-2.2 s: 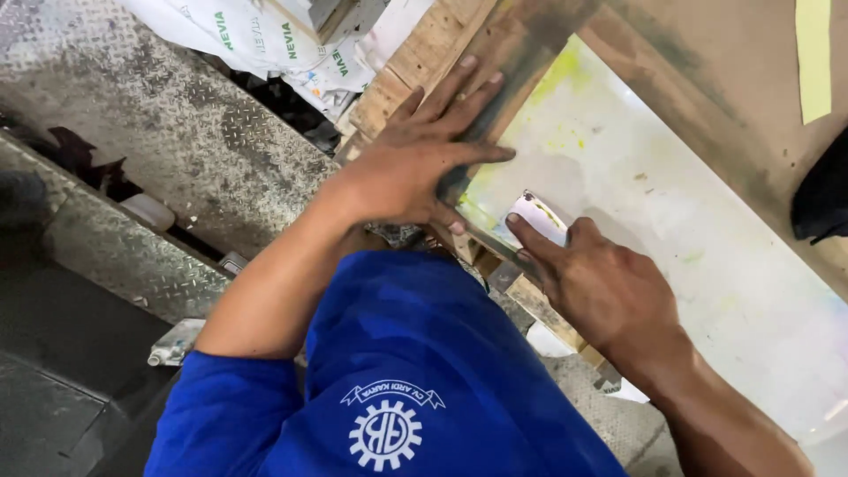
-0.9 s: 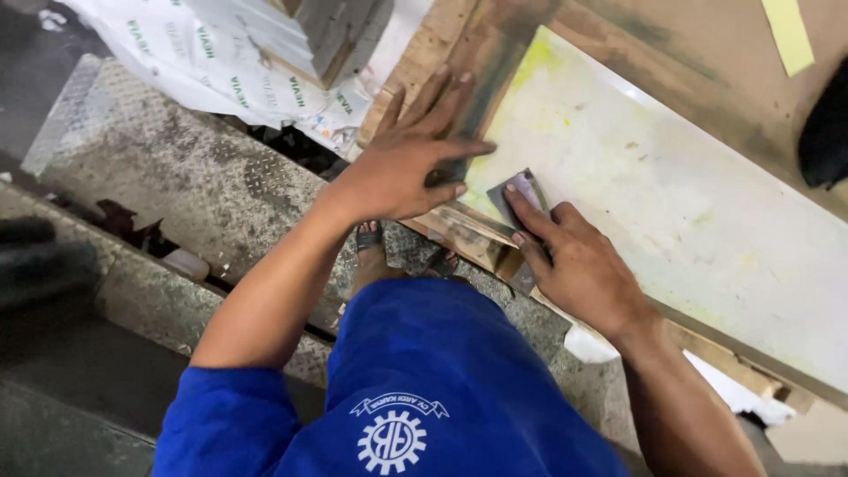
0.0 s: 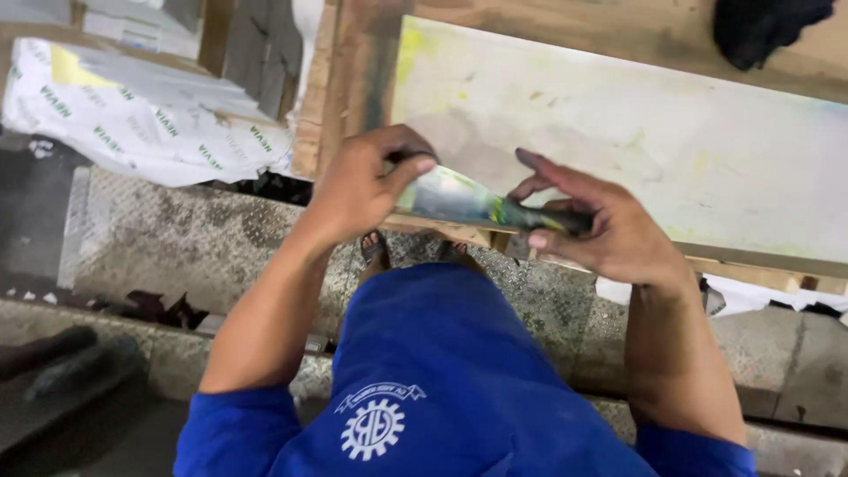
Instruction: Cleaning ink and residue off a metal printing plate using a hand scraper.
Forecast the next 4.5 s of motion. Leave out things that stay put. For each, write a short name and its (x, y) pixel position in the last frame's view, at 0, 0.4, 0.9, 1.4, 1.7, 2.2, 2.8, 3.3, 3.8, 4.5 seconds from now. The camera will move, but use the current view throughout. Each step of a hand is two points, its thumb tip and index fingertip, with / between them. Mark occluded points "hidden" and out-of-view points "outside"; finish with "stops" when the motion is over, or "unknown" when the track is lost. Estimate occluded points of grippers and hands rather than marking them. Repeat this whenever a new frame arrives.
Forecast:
hand scraper with black and yellow handle: (493, 209) (606, 132) (496, 105) (505, 95) (515, 91) (506, 96) (515, 90) (506, 85) (501, 96) (508, 82)
left hand: (432, 162)/(427, 159) (465, 116)/(457, 103) (470, 112)/(474, 33) (468, 111)/(469, 27) (468, 112)/(467, 29) (470, 109)/(467, 29) (472, 110)/(472, 30) (470, 110)/(473, 30) (472, 107)/(471, 29) (468, 115)/(473, 32)
right hand: (529, 249)/(517, 162) (680, 93)/(626, 88) (475, 82)/(532, 39) (481, 58)/(547, 24) (480, 66)/(557, 26) (483, 67)/(549, 33) (484, 51)/(548, 18) (483, 57)/(538, 30) (474, 60)/(528, 33) (476, 63)/(540, 19)

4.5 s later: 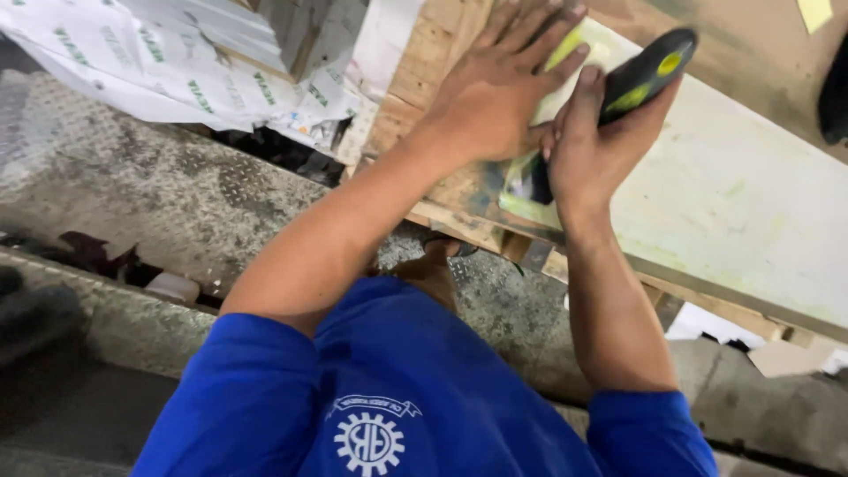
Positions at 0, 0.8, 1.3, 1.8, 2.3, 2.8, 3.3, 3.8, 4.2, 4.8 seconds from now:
hand scraper with black and yellow handle: (603, 111) (596, 103) (595, 120) (590, 115) (587, 92) (597, 102) (576, 120) (606, 144) (651, 140) (646, 143)
left hand: (544, 133)/(575, 49) (541, 130)/(576, 52) (546, 129)/(572, 54) (546, 104)/(571, 55) (537, 89)/(568, 59) (542, 89)/(564, 61) (543, 91)/(565, 63) (549, 110)/(569, 61) (524, 106)/(564, 72) (553, 174)/(570, 117)
right hand: (579, 85)/(652, 54) (573, 62)/(639, 38) (582, 83)/(646, 59) (584, 68)/(654, 49) (576, 47)/(649, 18) (587, 59)/(664, 41) (578, 77)/(645, 60) (607, 105)/(669, 82) (652, 103)/(686, 99) (639, 106)/(687, 99)

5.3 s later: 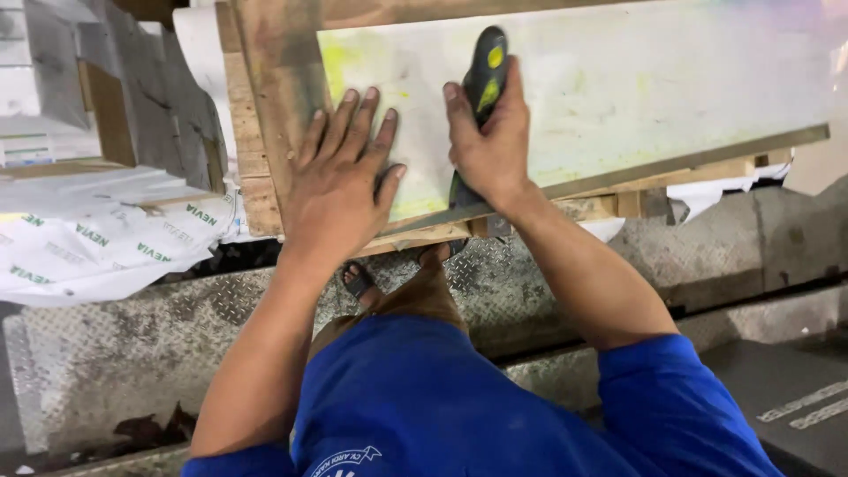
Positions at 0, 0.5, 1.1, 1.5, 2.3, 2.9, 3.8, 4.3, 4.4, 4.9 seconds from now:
hand scraper with black and yellow handle: (478, 114) (687, 171) (791, 186) (773, 149) (733, 141) (797, 148) (784, 157) (793, 214) (798, 202) (790, 174)
long ink-stained metal printing plate: (596, 99) (596, 99) (596, 99) (596, 99) (596, 99) (596, 99) (586, 123) (515, 132) (527, 126) (528, 127)
left hand: (404, 164)/(395, 109) (431, 199)/(438, 169) (347, 159)/(333, 160) (575, 200)/(595, 162) (591, 181)/(586, 173) (649, 205)/(659, 164) (657, 206)/(670, 157) (609, 200)/(595, 183) (641, 204)/(635, 173) (665, 226)/(677, 182)
right hand: (452, 93)/(479, 72) (757, 145)/(725, 137) outside (766, 138)/(794, 129) (725, 135)/(732, 129) (800, 131)/(796, 136) (773, 146)/(766, 145) (815, 200)/(810, 207) (819, 190)/(839, 197) (813, 160)/(832, 170)

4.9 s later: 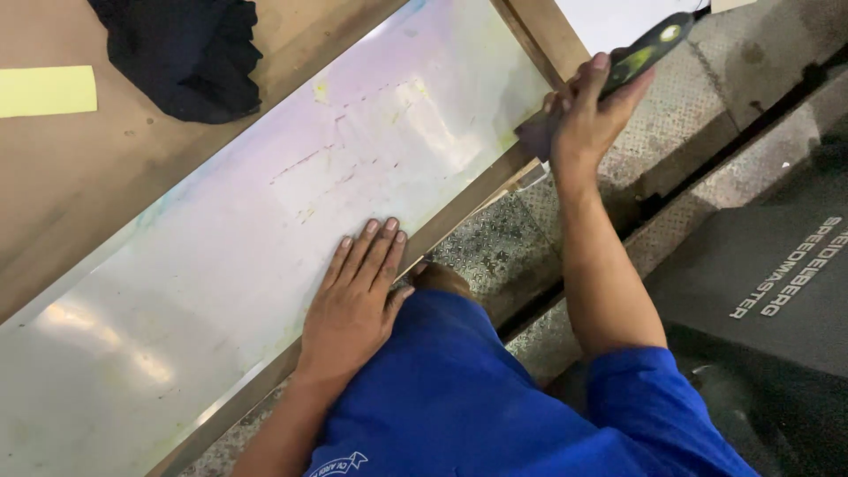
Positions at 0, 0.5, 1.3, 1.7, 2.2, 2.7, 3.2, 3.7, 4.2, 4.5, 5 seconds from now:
hand scraper with black and yellow handle: (599, 85) (594, 89) (566, 96) (586, 84) (565, 81) (584, 76) (554, 93) (547, 103) (627, 89) (602, 93) (574, 85)
long ink-stained metal printing plate: (205, 272) (212, 266) (212, 266) (212, 266) (212, 266) (212, 266) (212, 266) (212, 266) (221, 268) (235, 273) (235, 273)
left hand: (411, 290)/(400, 233) (406, 283)/(400, 234) (399, 289)/(399, 241) (397, 290)/(398, 241) (398, 288)/(395, 240) (393, 287)/(392, 239) (393, 288)/(391, 240) (397, 283)/(394, 236) (400, 282)/(387, 242) (406, 281)/(388, 247) (443, 277)/(441, 238)
right hand: (610, 60)/(654, 47) (582, 65)/(601, 60) (566, 67)/(580, 71) (587, 57)/(598, 65) (566, 52)/(585, 50) (577, 58)/(593, 63) (563, 66)/(576, 70) (541, 73)/(554, 76) (637, 63)/(648, 68) (611, 63)/(619, 67) (567, 59)/(590, 49)

